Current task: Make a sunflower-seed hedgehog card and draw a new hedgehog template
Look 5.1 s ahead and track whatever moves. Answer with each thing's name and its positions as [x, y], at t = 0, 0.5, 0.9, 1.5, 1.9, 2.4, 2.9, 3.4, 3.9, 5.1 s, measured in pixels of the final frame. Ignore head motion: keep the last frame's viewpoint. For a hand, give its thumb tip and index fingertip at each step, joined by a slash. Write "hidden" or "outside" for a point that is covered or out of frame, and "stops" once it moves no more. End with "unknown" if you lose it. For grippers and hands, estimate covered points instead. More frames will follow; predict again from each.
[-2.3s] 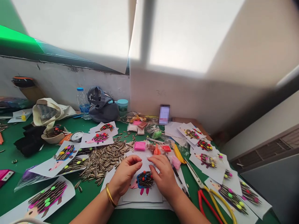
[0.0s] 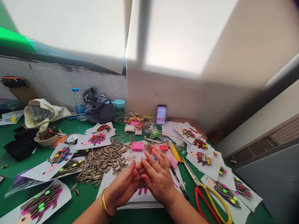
small blue clay ball: hidden hidden hidden hidden hidden hidden hidden [152, 170] [152, 182] [148, 181]
left hand: [137, 159]/[151, 158] [127, 154]/[147, 156] [125, 154]/[147, 154] [117, 153]/[141, 149] [115, 152]/[138, 146] [122, 153]/[142, 151] [124, 154]/[145, 153] [119, 150]/[136, 149] [120, 150]/[131, 152] [121, 150]/[132, 152]
right hand: [145, 174]/[143, 159] [131, 193]/[132, 167] [128, 205]/[130, 168] outside/[124, 180] outside/[123, 181] [126, 210]/[126, 176] [135, 184]/[128, 181] [154, 170]/[152, 170] [154, 181]/[152, 179] [151, 181]/[150, 181]

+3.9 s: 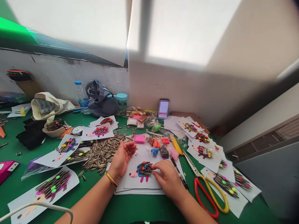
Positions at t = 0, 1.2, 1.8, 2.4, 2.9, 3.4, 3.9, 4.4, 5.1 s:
blue clay packet: [155, 152] [155, 152] [155, 152] [154, 152] [149, 152] [148, 153] [148, 153] [146, 156] [147, 155]
left hand: [122, 141]/[133, 143] [124, 141]/[133, 144] [125, 141]/[134, 144] [138, 150]/[138, 150] [141, 153]/[142, 152] [142, 154]/[143, 153] [140, 153]/[143, 151] [143, 156]/[146, 155] [143, 155]/[144, 155]
right hand: [154, 171]/[153, 169] [152, 170]/[150, 170] [151, 172]/[149, 171] [156, 154]/[154, 149] [151, 153]/[149, 150] [151, 153]/[148, 151] [151, 154]/[148, 151] [149, 155]/[145, 154] [150, 155]/[147, 155]

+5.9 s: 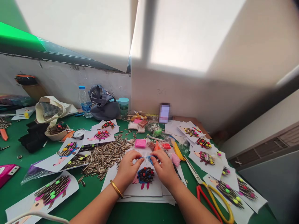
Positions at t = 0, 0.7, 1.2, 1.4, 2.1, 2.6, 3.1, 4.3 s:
small blue clay ball: [143, 158] [143, 157] [144, 158] [143, 163] hidden hidden hidden [144, 175]
left hand: [143, 158]/[142, 160] [144, 158]/[143, 156] [144, 157]/[144, 157] [146, 159]/[144, 167] [122, 147]/[140, 145] [123, 147]/[140, 146] [119, 147]/[137, 143] [120, 146]/[133, 145]
right hand: [153, 157]/[151, 156] [154, 158]/[150, 152] [152, 163]/[146, 157] [148, 165]/[144, 159] [133, 179]/[129, 166] [128, 197]/[129, 166] [129, 194]/[129, 169] [159, 176]/[156, 173]

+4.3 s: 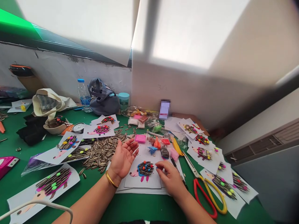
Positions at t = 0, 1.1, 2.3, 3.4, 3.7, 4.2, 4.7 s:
bright pink clay packet: [141, 138] [141, 138] [141, 138] [141, 138] [138, 138] [141, 144] [148, 148]
left hand: [120, 140]/[133, 139] [125, 142]/[132, 142] [130, 142]/[135, 144] [132, 143]/[134, 148] [132, 143]/[133, 148] [138, 145]/[137, 142] [144, 152]/[141, 156]
right hand: [159, 169]/[156, 167] [155, 173]/[154, 173] [168, 150]/[164, 149] [151, 143]/[150, 139] [139, 143]/[140, 136] [145, 146]/[139, 140] [152, 155]/[148, 143]

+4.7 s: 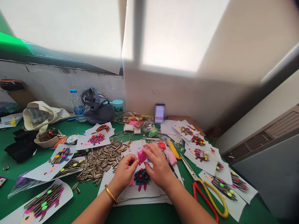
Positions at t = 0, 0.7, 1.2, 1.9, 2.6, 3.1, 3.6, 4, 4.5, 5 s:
bright pink clay packet: [143, 156] [138, 156] [140, 157] [143, 159] [147, 162] [148, 161] [147, 164] [146, 164] [147, 161] [138, 157]
left hand: [140, 160]/[137, 164] [142, 163]/[140, 169] [142, 165]/[141, 172] [142, 167]/[142, 173] [140, 162]/[139, 170] [141, 163]/[143, 159] [140, 163]/[141, 165] [141, 163]/[142, 164] [135, 156]/[136, 156] [132, 154]/[133, 153]
right hand: [148, 162]/[144, 150] [144, 166]/[142, 166] [145, 166]/[143, 171] [147, 162]/[147, 168] [142, 169]/[142, 157] [145, 165]/[145, 162] [142, 168]/[143, 164] [142, 166]/[143, 163] [145, 163]/[145, 159] [138, 161]/[138, 153]

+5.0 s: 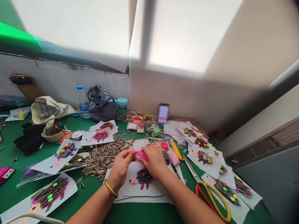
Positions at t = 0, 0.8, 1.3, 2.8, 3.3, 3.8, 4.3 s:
small pink clay ball: [135, 152] [141, 159] [145, 165] [150, 161] [157, 168] [153, 165] [152, 166]
left hand: [136, 152]/[136, 152] [143, 157]/[142, 161] [147, 163]/[145, 172] [135, 152]/[156, 162] [128, 148]/[135, 149] [129, 149]/[136, 151] [131, 149]/[136, 152]
right hand: [141, 159]/[141, 152] [152, 165]/[146, 158] [146, 167]/[143, 164] [154, 161]/[149, 158] [159, 170]/[155, 168] [154, 167]/[151, 165] [154, 167]/[151, 167]

